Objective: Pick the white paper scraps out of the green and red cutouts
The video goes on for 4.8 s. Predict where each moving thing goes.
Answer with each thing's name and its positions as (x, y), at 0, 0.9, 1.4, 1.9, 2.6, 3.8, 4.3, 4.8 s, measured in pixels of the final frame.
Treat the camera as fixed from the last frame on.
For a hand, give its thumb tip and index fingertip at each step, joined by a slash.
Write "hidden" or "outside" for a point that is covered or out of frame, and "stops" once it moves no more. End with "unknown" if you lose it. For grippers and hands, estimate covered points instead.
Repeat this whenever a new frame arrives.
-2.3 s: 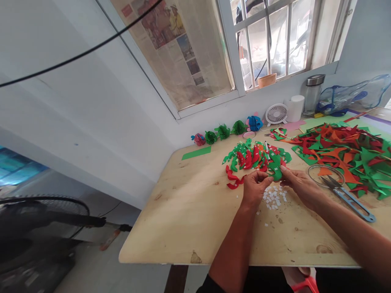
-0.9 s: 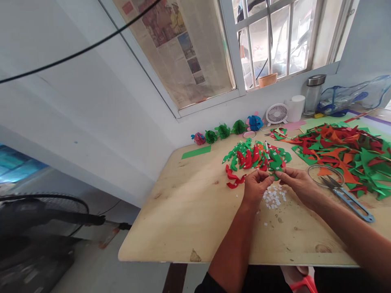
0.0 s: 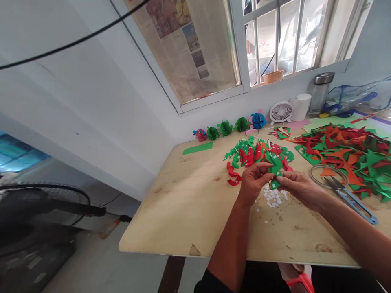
stack of green and red paper cutouts: (276, 172) (282, 176) (282, 176) (283, 176) (283, 178) (283, 177) (284, 176) (286, 179)
left hand: (275, 175)/(273, 167) (280, 177)/(279, 170) (281, 178)/(279, 171) (283, 179)/(281, 172) (283, 180)/(281, 173) (282, 180)/(283, 177) (283, 180)/(282, 179) (284, 182)/(283, 181)
right hand: (276, 178)/(274, 184) (286, 165)/(285, 167) (284, 168)/(285, 174) (283, 169)/(283, 175) (283, 169)/(283, 175) (284, 169)/(284, 175) (283, 169)/(282, 171) (283, 169)/(279, 169)

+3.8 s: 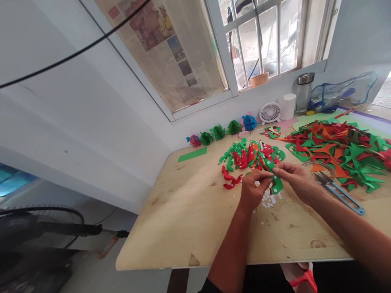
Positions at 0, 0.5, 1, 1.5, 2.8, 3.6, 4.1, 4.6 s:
left hand: (274, 180)/(274, 177) (274, 180)/(273, 179) (275, 182)/(275, 180) (274, 180)/(273, 179) (261, 170)/(263, 172) (257, 169)/(257, 167) (260, 174)/(261, 170) (261, 174)/(262, 170)
right hand: (273, 170)/(275, 175) (273, 169)/(274, 171) (273, 169)/(270, 169) (272, 170)/(270, 175) (266, 177)/(268, 183) (267, 174)/(274, 182) (267, 175)/(266, 176) (268, 175)/(265, 175)

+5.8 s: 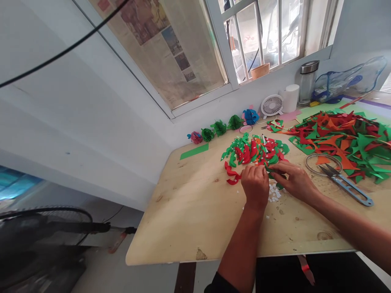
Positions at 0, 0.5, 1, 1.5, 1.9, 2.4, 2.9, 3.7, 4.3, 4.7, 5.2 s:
stack of green and red paper cutouts: (271, 173) (272, 173) (272, 173) (272, 173) (275, 171) (279, 169) (277, 169) (271, 162) (267, 162) (269, 162) (271, 164)
left hand: (263, 169)/(266, 170) (264, 169)/(266, 167) (263, 168)/(264, 168) (259, 170)/(263, 170) (259, 172)/(263, 170) (262, 173)/(267, 173) (276, 170)/(274, 171) (271, 168)/(268, 163) (266, 166)/(262, 165) (269, 169)/(267, 167) (270, 170)/(270, 168)
right hand: (272, 174)/(267, 172) (272, 172)/(268, 170) (272, 173)/(268, 172) (271, 172)/(268, 171) (272, 168)/(273, 169) (276, 163)/(275, 162) (275, 164)/(275, 165) (274, 169)/(270, 164) (275, 169)/(274, 170) (273, 169)/(277, 174) (275, 170)/(280, 176)

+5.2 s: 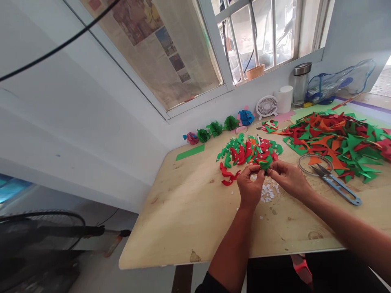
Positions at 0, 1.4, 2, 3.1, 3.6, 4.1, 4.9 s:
stack of green and red paper cutouts: (265, 164) (264, 163) (267, 164) (255, 165) (259, 164) (258, 165) (252, 164)
left hand: (263, 171)/(263, 169) (262, 171)/(261, 168) (265, 173)/(266, 170) (252, 166)/(249, 164) (258, 167)/(256, 165) (266, 172)/(264, 173) (259, 166)/(258, 167)
right hand: (268, 171)/(273, 177) (267, 170)/(272, 178) (270, 173)/(273, 178) (263, 170)/(261, 167) (264, 169)/(269, 170) (266, 168)/(269, 170) (263, 171)/(268, 178)

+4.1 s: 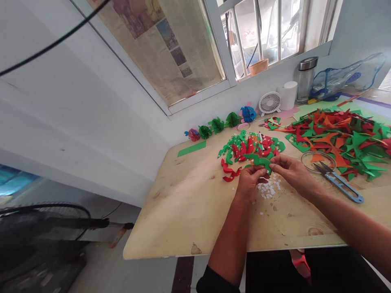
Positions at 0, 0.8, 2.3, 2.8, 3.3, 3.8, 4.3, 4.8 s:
stack of green and red paper cutouts: (260, 162) (253, 161) (256, 163) (256, 163) (258, 162) (256, 162) (251, 160) (255, 162)
left hand: (268, 169)/(266, 170) (261, 163)/(260, 164) (266, 165)/(266, 167) (264, 165)/(265, 167) (266, 166)/(266, 168) (264, 165)/(264, 167) (257, 163)/(256, 164) (263, 165)/(263, 166)
right hand: (268, 165)/(270, 167) (264, 168)/(269, 174) (266, 169)/(268, 174) (266, 170)/(268, 174) (265, 170)/(268, 173) (268, 171)/(270, 173) (270, 175)/(268, 174) (264, 171)/(265, 170)

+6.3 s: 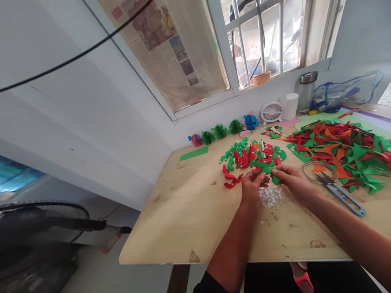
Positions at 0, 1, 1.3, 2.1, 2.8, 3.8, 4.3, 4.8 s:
stack of green and red paper cutouts: (266, 168) (271, 169) (269, 171) (273, 168) (274, 165) (261, 163) (259, 170) (259, 171)
left hand: (265, 172)/(265, 175) (262, 171)/(261, 174) (259, 171)/(258, 172) (239, 164)/(239, 165) (228, 167)/(229, 168) (250, 165)/(248, 164) (253, 167)/(253, 165) (252, 169)/(253, 164)
right hand: (270, 170)/(272, 174) (271, 170)/(273, 175) (273, 175)/(271, 173) (274, 172)/(273, 170) (275, 169)/(274, 172) (263, 159)/(262, 164) (259, 167)/(257, 168) (259, 168)/(256, 168)

